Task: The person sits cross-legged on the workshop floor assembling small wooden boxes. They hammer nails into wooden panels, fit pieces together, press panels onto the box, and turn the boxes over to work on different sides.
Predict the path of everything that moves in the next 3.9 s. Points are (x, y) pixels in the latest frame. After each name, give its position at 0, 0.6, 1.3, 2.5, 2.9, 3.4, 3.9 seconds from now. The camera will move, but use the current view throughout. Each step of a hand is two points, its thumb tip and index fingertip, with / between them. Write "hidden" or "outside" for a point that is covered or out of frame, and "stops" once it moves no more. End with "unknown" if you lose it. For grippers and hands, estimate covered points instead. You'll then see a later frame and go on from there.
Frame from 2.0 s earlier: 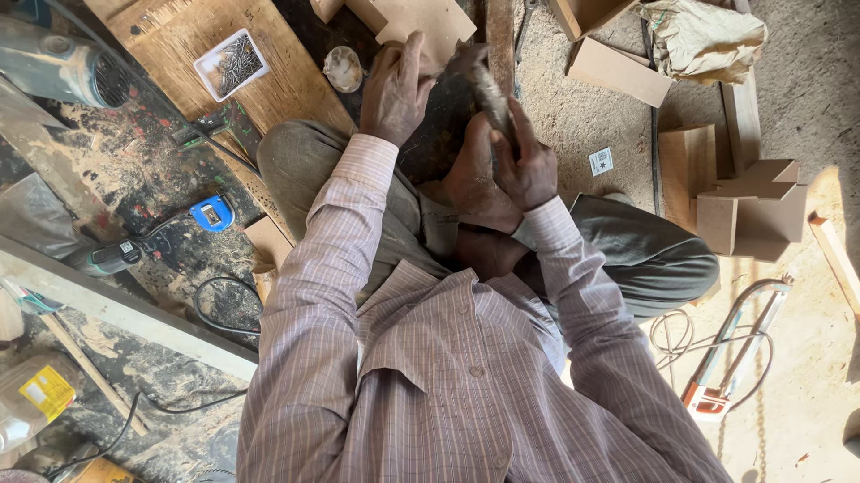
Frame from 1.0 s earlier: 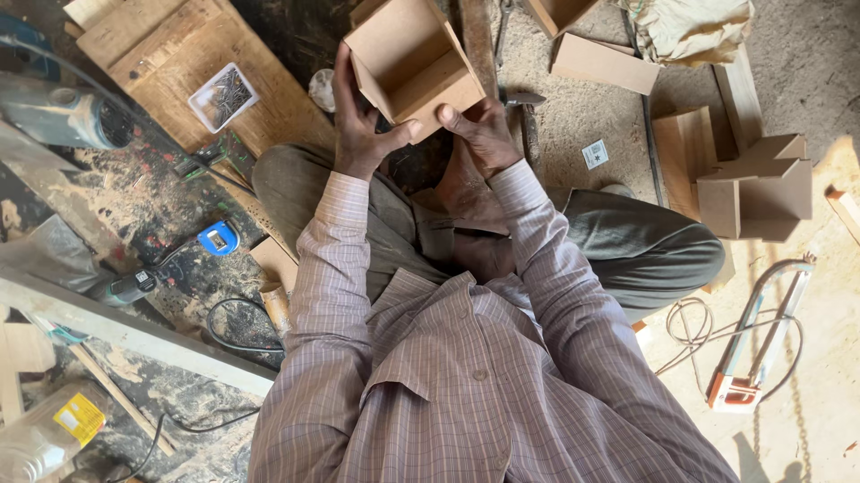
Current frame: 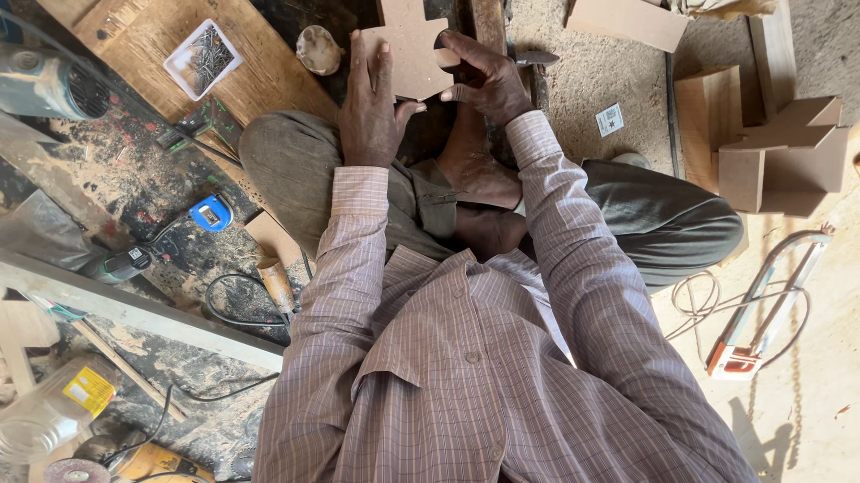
left hand: (424, 103)/(385, 32) (425, 103)/(379, 30) (426, 96)/(379, 23) (239, 35)/(243, 23) (233, 49)/(218, 35) (210, 48)/(197, 34) (384, 80)/(397, 68)
right hand: (425, 96)/(427, 18) (428, 89)/(425, 29) (416, 99)/(420, 22) (523, 88)/(568, 51) (532, 92)/(556, 73) (522, 91)/(550, 69) (532, 111)/(531, 124)

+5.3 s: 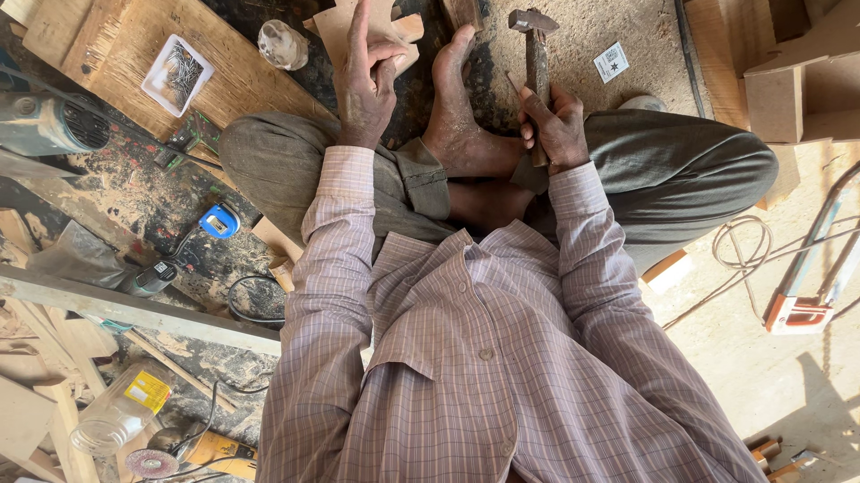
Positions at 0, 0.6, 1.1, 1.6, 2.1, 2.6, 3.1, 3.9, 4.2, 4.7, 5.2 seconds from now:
hammer with wooden handle: (536, 60) (512, 60) (468, 67) (458, 68) (461, 63) (468, 63) (466, 62) (459, 62) (462, 58) (463, 59) (550, 42)
wooden box with notched side panels: (363, 32) (363, 27) (367, 32) (372, 28) (373, 26) (375, 24) (381, 31) (385, 25) (384, 23) (382, 21) (376, 22)
left hand: (391, 51)/(360, 2) (399, 58)/(385, 28) (414, 55)/(397, 40) (419, 51)/(401, 39) (425, 52)/(405, 39) (427, 52)/(413, 35) (415, 65)/(415, 51) (418, 61)/(418, 52) (419, 58)/(417, 45) (421, 60)/(419, 47) (208, 50)/(200, 46)
right hand: (525, 91)/(524, 99) (512, 105)/(528, 65) (481, 112)/(502, 59) (481, 113)/(494, 59) (485, 112)/(497, 62) (488, 110)/(503, 59) (487, 106)/(509, 53) (484, 112)/(492, 61) (488, 107)/(496, 55) (492, 103)/(498, 55) (550, 93)/(570, 57)

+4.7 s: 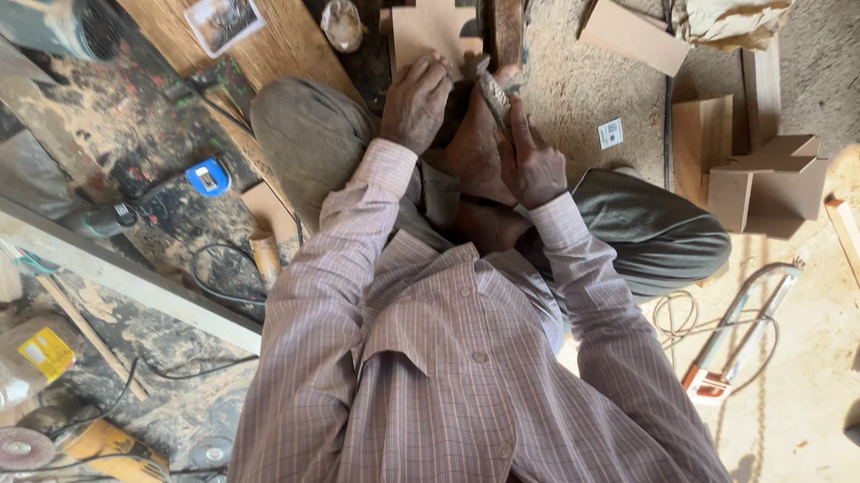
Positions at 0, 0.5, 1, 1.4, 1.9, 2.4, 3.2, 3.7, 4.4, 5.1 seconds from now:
hammer with wooden handle: (490, 91) (561, 102) (553, 105) (547, 104) (543, 106) (536, 106) (532, 108) (487, 95) (480, 99) (495, 95)
left hand: (445, 83)/(446, 71) (238, 8)/(231, 0) (241, 23)/outside (214, 3)/outside (430, 74)/(440, 69) (421, 70)/(431, 52) (421, 70)/(426, 57) (440, 78)/(430, 60) stops
right hand: (500, 139)/(518, 98) (548, 145)/(568, 121) (543, 148)/(566, 125) (535, 151)/(561, 126) (530, 150)/(551, 126) (525, 150)/(551, 127) (521, 150)/(551, 126) (492, 140)/(518, 100) (493, 143)/(514, 102) (497, 138)/(521, 99)

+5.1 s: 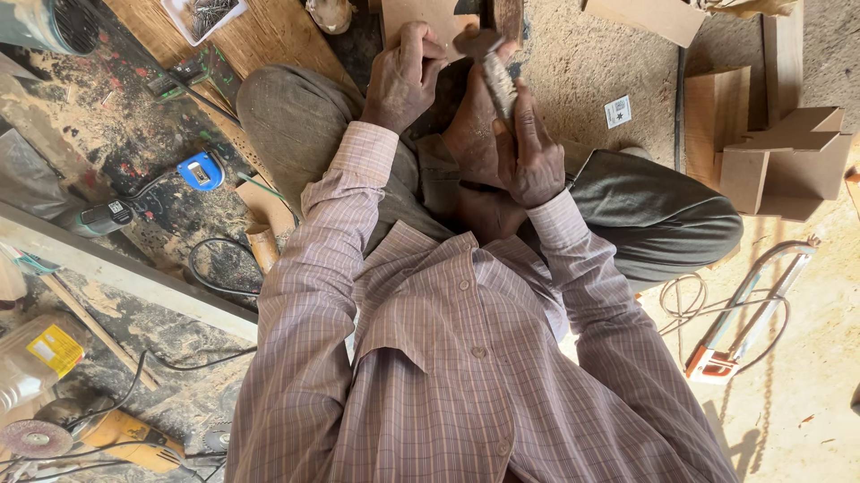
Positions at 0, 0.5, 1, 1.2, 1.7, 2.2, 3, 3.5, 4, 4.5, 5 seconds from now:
hammer with wooden handle: (494, 75) (493, 75) (477, 78) (487, 73) (483, 73) (476, 77) (568, 71) (565, 80) (563, 78) (565, 70) (562, 98)
wooden box with notched side panels: (422, 19) (427, 19) (432, 19) (434, 20) (434, 14) (435, 12) (412, 3) outside hidden hidden hidden
left hand: (442, 55)/(429, 36) (430, 63)/(427, 45) (441, 70)/(429, 51) (441, 71)/(429, 50) (439, 71)/(428, 55) (441, 72)/(429, 53) (384, 26)/outside outside unknown
right hand: (497, 121)/(522, 79) (503, 123)/(529, 79) (503, 122)/(521, 74) (498, 118)/(526, 71) (500, 119)/(525, 76) (494, 123)/(514, 78) (564, 96)/(584, 76) (564, 84)/(565, 77) (563, 103)/(564, 89) (549, 93)/(581, 75) outside

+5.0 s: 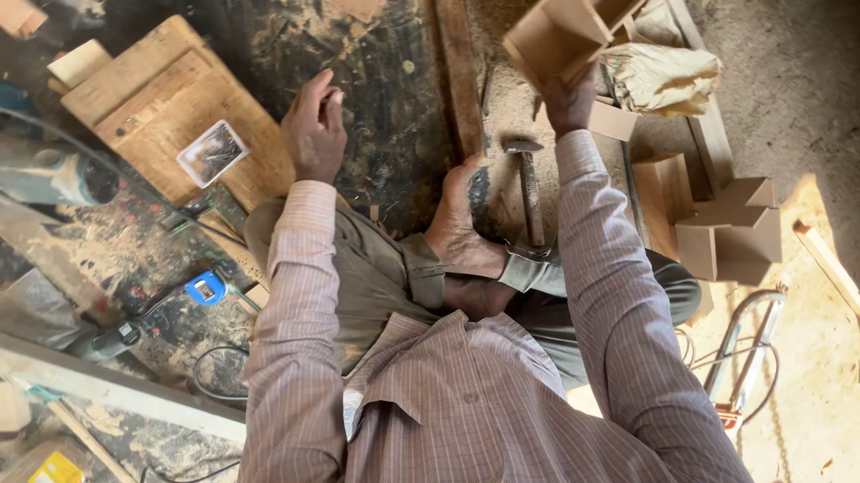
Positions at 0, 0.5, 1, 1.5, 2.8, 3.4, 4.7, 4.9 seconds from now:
wooden box with two compartments: (571, 30) (506, 139) (425, 154) (427, 161) (425, 165) (436, 162) stops
small white glue cup: (318, 142) (318, 142) (318, 142) (318, 142) (318, 142) (330, 124) (359, 262) (360, 256)
small rectangular wooden panel: (528, 63) (510, 177) (438, 140) (439, 164) (440, 178) (451, 199) stops
left hand: (334, 91)/(328, 71) (352, 99)/(343, 73) (415, 159)/(386, 90) (404, 137)/(389, 92) (379, 149)/(370, 97) (337, 123)/(308, 86) (390, 207)/(362, 179) (393, 205)/(363, 178)
right hand: (555, 57)/(591, 18) (574, 138)/(561, 134) (489, 64)/(492, 84) (479, 77)/(478, 85) (490, 55)/(477, 58) (496, 104)/(528, 54) (375, 215)/(371, 203) (373, 218)/(363, 207)

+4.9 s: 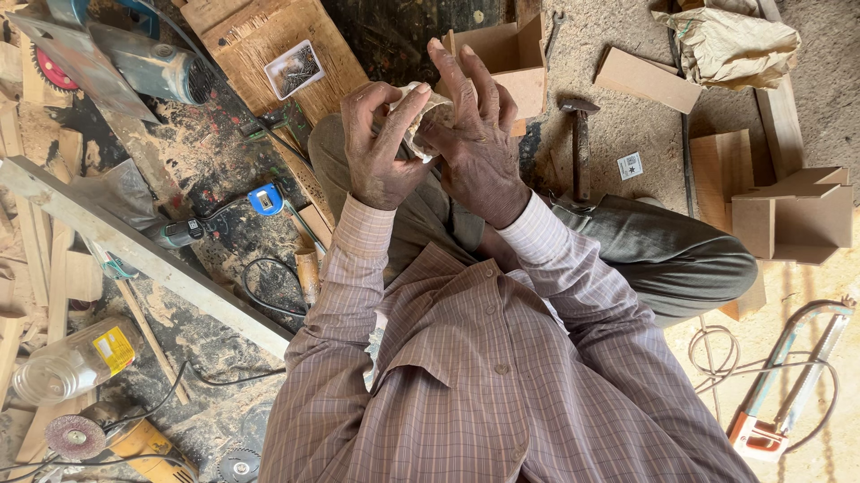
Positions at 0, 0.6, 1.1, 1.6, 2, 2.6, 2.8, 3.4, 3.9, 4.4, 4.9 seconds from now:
wooden box with two compartments: (504, 64) (504, 64) (504, 64) (488, 79) (487, 80) (485, 54) stops
small white glue cup: (419, 121) (431, 117) (359, 26) (382, 58) stops
small rectangular wooden panel: (519, 93) (519, 93) (519, 93) (492, 104) (496, 115) (493, 87) (484, 78) (485, 86) stops
left hand: (447, 133)/(426, 86) (454, 127)/(420, 81) (377, 41)/outside (400, 79)/(379, 7) (478, 144)/(458, 45) (504, 134)/(494, 57) (497, 125)/(487, 53) (491, 128)/(490, 52) (491, 141)/(489, 63) stops
right hand: (426, 146)/(419, 131) (462, 177)/(438, 148) (513, 141)/(522, 101) (500, 135)/(506, 46) (507, 138)/(517, 40) (488, 143)/(546, 33) (488, 162)/(541, 40) (477, 166)/(506, 77) (476, 140)/(514, 60) (483, 126)/(508, 66) (487, 134)/(511, 56)

